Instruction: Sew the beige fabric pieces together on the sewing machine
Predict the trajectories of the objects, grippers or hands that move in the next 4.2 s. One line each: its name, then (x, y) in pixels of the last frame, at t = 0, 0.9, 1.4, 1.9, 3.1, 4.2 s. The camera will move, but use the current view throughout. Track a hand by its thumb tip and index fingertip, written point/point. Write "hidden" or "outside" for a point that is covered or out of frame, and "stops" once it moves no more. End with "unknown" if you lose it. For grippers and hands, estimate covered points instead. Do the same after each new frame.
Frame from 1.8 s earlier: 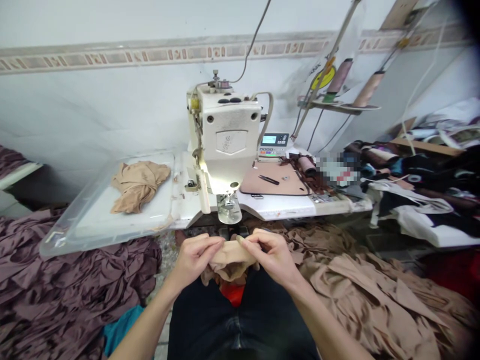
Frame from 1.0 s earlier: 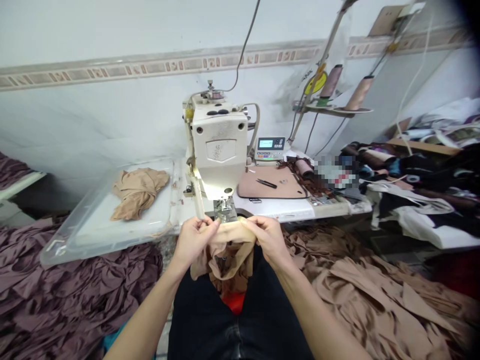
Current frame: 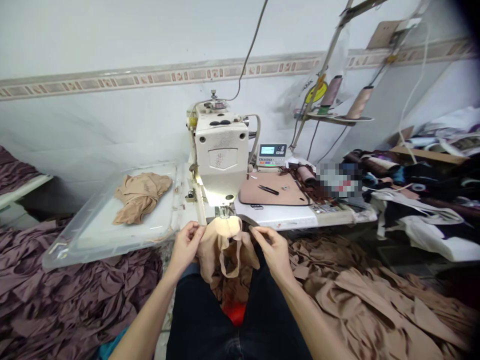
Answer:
beige fabric garment piece: (227, 243) (231, 304) (237, 293) (233, 272) (235, 243) hidden
left hand: (205, 226)/(204, 231) (226, 272)/(227, 270) (226, 272)/(226, 272) (218, 249)/(222, 254) (221, 214)/(214, 211) (220, 268)/(223, 265)
right hand: (252, 231)/(251, 234) (226, 292)/(243, 306) (239, 268)/(244, 279) (242, 247)/(240, 255) (245, 217)/(245, 224) unknown

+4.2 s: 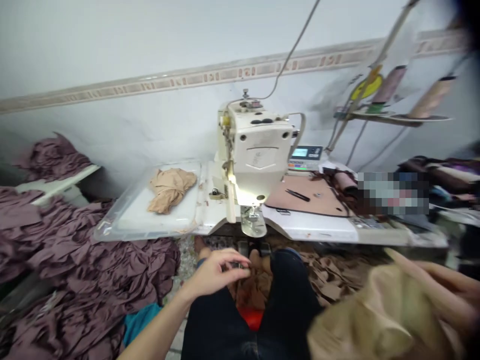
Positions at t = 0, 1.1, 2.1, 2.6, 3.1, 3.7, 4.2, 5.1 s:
beige fabric garment piece: hidden (167, 203) (221, 263) (259, 290) (259, 294) (251, 303) (256, 291) (251, 270)
left hand: (243, 266)/(245, 264) (167, 208)/(159, 204) (216, 241)/(211, 239) (244, 277)/(245, 266) (246, 282)/(253, 265) (247, 298)/(250, 292) (248, 269)/(251, 261) (239, 242)/(246, 251)

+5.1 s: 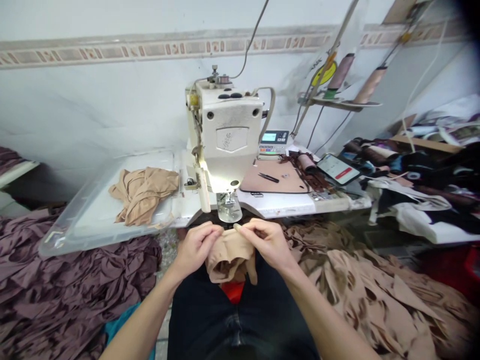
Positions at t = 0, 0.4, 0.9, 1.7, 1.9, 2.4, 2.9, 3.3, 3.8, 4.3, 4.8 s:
beige fabric garment piece: (231, 256) (233, 240) (238, 228) (220, 230) (228, 236) (244, 299) (236, 263) (233, 247) (238, 250) (234, 245) (236, 233)
left hand: (218, 231)/(225, 239) (223, 214)/(215, 220) (223, 200)/(216, 200) (206, 216)/(203, 226) (215, 236)/(213, 244) (243, 282)/(236, 285) (225, 244)/(231, 244) (224, 221)/(222, 227) (224, 226)/(223, 224) (224, 221)/(222, 228) (223, 204)/(214, 206)
right hand: (238, 228)/(242, 241) (241, 213)/(246, 225) (244, 201)/(248, 211) (221, 244)/(219, 239) (229, 239)/(229, 247) (240, 293)/(260, 291) (244, 243)/(247, 255) (242, 220)/(243, 227) (245, 222)/(250, 234) (242, 217)/(245, 226) (244, 203)/(248, 215)

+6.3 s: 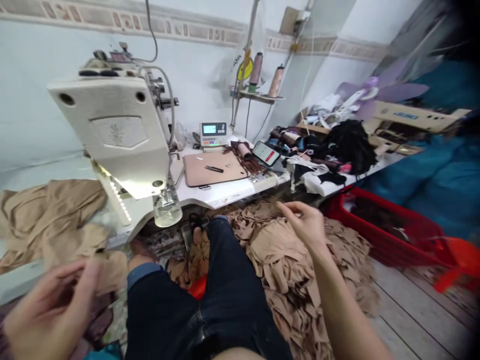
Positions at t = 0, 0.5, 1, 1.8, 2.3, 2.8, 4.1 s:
beige fabric garment piece: (84, 255) (181, 286) (186, 267) (166, 269) (176, 281) (175, 263) (170, 249)
left hand: (95, 261)/(86, 258) (172, 266)/(169, 259) (169, 261)/(169, 253) (159, 264)/(161, 271) (162, 269)/(167, 260) (157, 252)/(167, 252) (155, 227)/(154, 236)
right hand: (277, 203)/(280, 208) (197, 271)/(196, 270) (270, 251)/(270, 244) (167, 288)/(168, 278) (176, 259)/(186, 264) (179, 243)/(186, 256) (179, 218)/(185, 228)

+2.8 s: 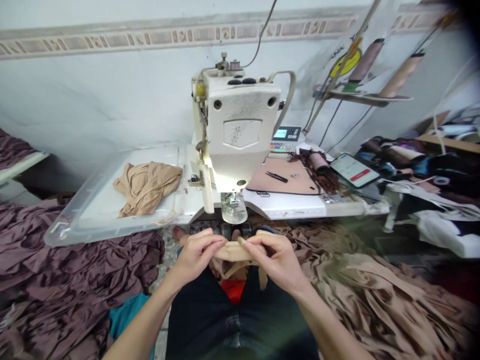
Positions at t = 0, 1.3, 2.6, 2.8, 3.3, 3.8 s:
beige fabric garment piece: (235, 258) (234, 243) (218, 227) (222, 229) (238, 283) (241, 282)
left hand: (220, 241)/(227, 244) (224, 218)/(220, 226) (204, 211)/(197, 214) (208, 213)/(207, 217) (227, 246)/(228, 252) (232, 260)/(229, 266)
right hand: (245, 241)/(247, 255) (248, 217)/(248, 228) (245, 237)/(238, 244) (226, 236)/(219, 238) (231, 274)/(248, 290) (242, 265)/(243, 265)

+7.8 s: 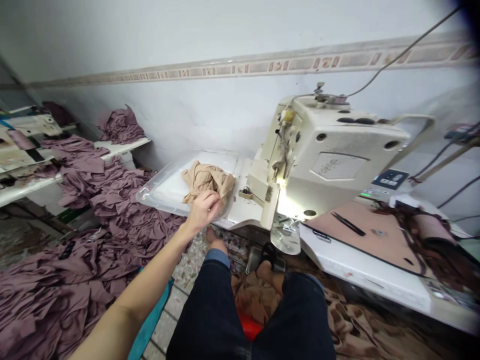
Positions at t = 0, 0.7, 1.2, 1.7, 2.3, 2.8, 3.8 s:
beige fabric garment piece: (212, 187) (239, 237) (259, 287) (267, 302) (268, 285) (278, 281) (292, 254)
left hand: (219, 201)/(221, 203) (259, 287)/(266, 281) (257, 270)/(254, 272) (262, 279)/(265, 272) (260, 262)/(267, 265) (268, 250)/(271, 256) (283, 221)/(273, 216)

